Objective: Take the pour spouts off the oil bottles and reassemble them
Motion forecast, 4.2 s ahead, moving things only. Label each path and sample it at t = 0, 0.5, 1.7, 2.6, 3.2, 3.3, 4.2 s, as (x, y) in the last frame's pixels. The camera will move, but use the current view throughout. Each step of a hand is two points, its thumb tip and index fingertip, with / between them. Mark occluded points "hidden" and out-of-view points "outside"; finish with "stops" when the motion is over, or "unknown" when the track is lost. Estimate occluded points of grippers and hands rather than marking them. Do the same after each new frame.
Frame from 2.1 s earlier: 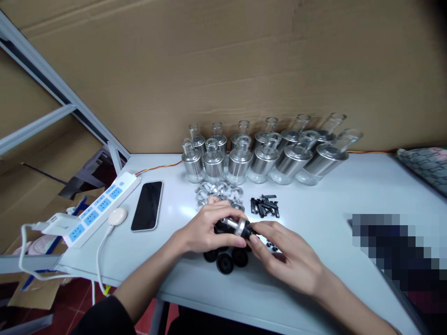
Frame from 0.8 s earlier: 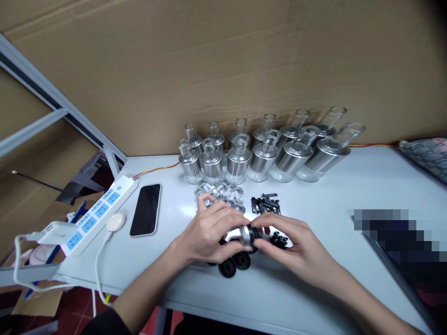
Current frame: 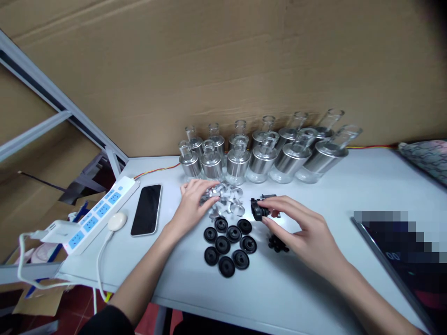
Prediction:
black round stopper: (258, 211) (254, 233) (249, 245) (236, 254) stops
left hand: (218, 196)/(218, 186) (204, 189)/(206, 181) stops
right hand: (266, 216)/(258, 206) (260, 236)/(247, 232) (248, 247)/(244, 244) (250, 254)/(244, 237) (247, 251)/(243, 248) (243, 256)/(232, 244) (240, 265)/(239, 266)

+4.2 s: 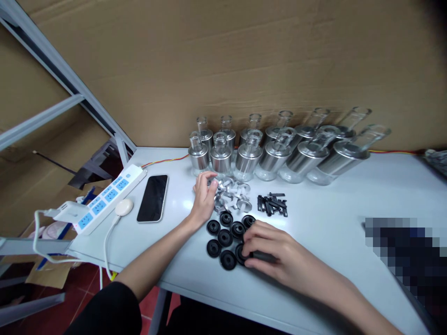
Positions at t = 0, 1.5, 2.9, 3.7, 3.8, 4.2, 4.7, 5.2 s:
left hand: (213, 180)/(216, 177) (216, 179)/(222, 182) (216, 169)/(192, 148) (205, 175)/(196, 160) (207, 177)/(200, 161) (213, 181)/(214, 166) (236, 201)/(244, 194) (239, 205)/(247, 204)
right hand: (244, 258)/(243, 260) (270, 216)/(258, 209) (294, 166)/(364, 145) (334, 201)/(340, 207) (338, 203)/(344, 214) (333, 208)/(343, 218) (318, 211)/(322, 218) (321, 213)/(313, 222)

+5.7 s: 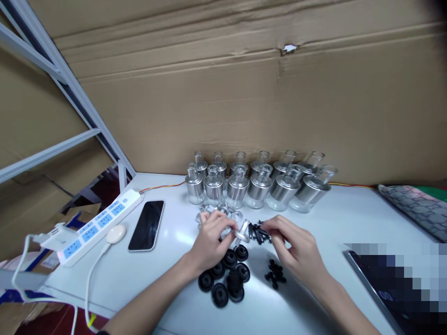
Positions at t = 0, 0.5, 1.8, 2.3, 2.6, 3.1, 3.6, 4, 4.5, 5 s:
silver pour spout: (242, 232) (241, 231) (242, 233) (242, 233) (243, 234) (245, 237) stops
small black spout cap: hidden hidden hidden hidden (258, 238) (258, 224) stops
left hand: (232, 227)/(237, 231) (235, 232)/(238, 233) (234, 233)/(236, 237) (235, 234)/(236, 238) (236, 235)/(238, 238) (237, 236)/(241, 238) (238, 238)/(243, 242) stops
right hand: (272, 230)/(263, 235) (250, 240)/(245, 238) (267, 251)/(265, 259) (266, 251)/(261, 255) (262, 239)/(258, 243) (260, 226)/(259, 225) (261, 228)/(262, 229) (262, 230)/(262, 233) (262, 230)/(262, 235) (262, 225)/(257, 221)

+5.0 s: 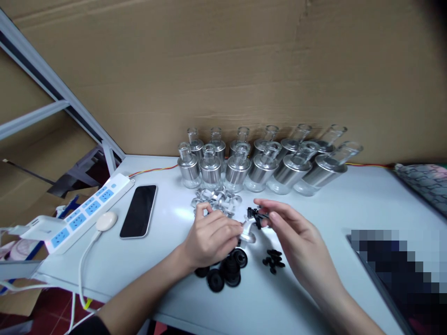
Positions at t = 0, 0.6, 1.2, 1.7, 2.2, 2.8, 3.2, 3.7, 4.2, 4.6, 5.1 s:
silver pour spout: (247, 231) (242, 225) (242, 225) (243, 225) (244, 225) (247, 231) (248, 233) (249, 233) (253, 239) (251, 240) (250, 236)
small black spout cap: (258, 217) hidden hidden hidden hidden (262, 223) (259, 223) (262, 223) (265, 230) (264, 231) hidden
left hand: (236, 230)/(240, 233) (232, 223)/(236, 225) (233, 224)/(236, 226) (232, 224)/(236, 227) (232, 224)/(237, 227) (236, 229)/(241, 231) (237, 232)/(244, 232) (237, 233)/(243, 233) (242, 236)/(247, 237) (242, 237)/(246, 239) (238, 234)/(243, 234)
right hand: (265, 215)/(258, 209) (262, 242)/(257, 242) (258, 245)/(251, 246) (266, 250)/(251, 242) (259, 247)/(253, 252) (264, 225)/(262, 224) (261, 226)/(257, 222) (266, 218)/(249, 212) (265, 225)/(249, 227) (263, 227)/(255, 240) (257, 236)/(267, 259)

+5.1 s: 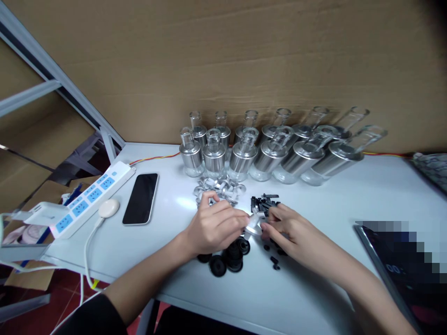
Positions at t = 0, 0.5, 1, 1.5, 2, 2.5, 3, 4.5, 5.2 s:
right hand: (260, 225)/(270, 247) (260, 227)/(251, 226) (257, 223)/(250, 229) (259, 225)/(253, 232) (269, 256)/(272, 266) (273, 260)/(268, 264) (270, 231)/(268, 235) (275, 255)/(265, 243) (280, 256)/(265, 252)

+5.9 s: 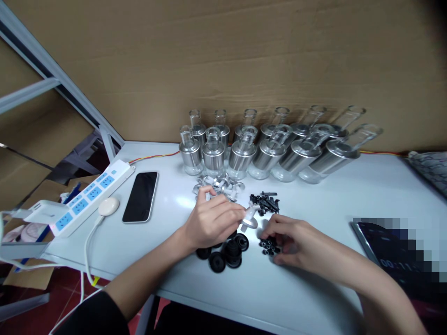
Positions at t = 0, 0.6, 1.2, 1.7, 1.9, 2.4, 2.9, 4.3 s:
silver pour spout: (249, 218) (249, 220) (252, 222) (268, 207) (269, 207) (273, 205) (272, 212) (275, 228)
small black spout cap: hidden hidden (270, 218) (287, 204) (288, 205) (295, 202) hidden hidden
black round stopper: hidden hidden hidden (239, 217) (239, 217) (239, 217) (237, 218) (246, 207)
left hand: (238, 215)/(244, 216) (239, 214)/(244, 216) (240, 213)/(248, 211) (238, 215)/(245, 217) (240, 219)/(243, 221) (247, 229)/(226, 223) (243, 215)/(224, 220) (246, 215)/(244, 206)
right hand: (278, 256)/(261, 244) (258, 234)/(257, 228) (264, 222)/(264, 213) (281, 208)/(281, 205) (281, 208)/(281, 205) (286, 206)/(287, 202) (282, 202)/(277, 202) (279, 211)/(272, 214)

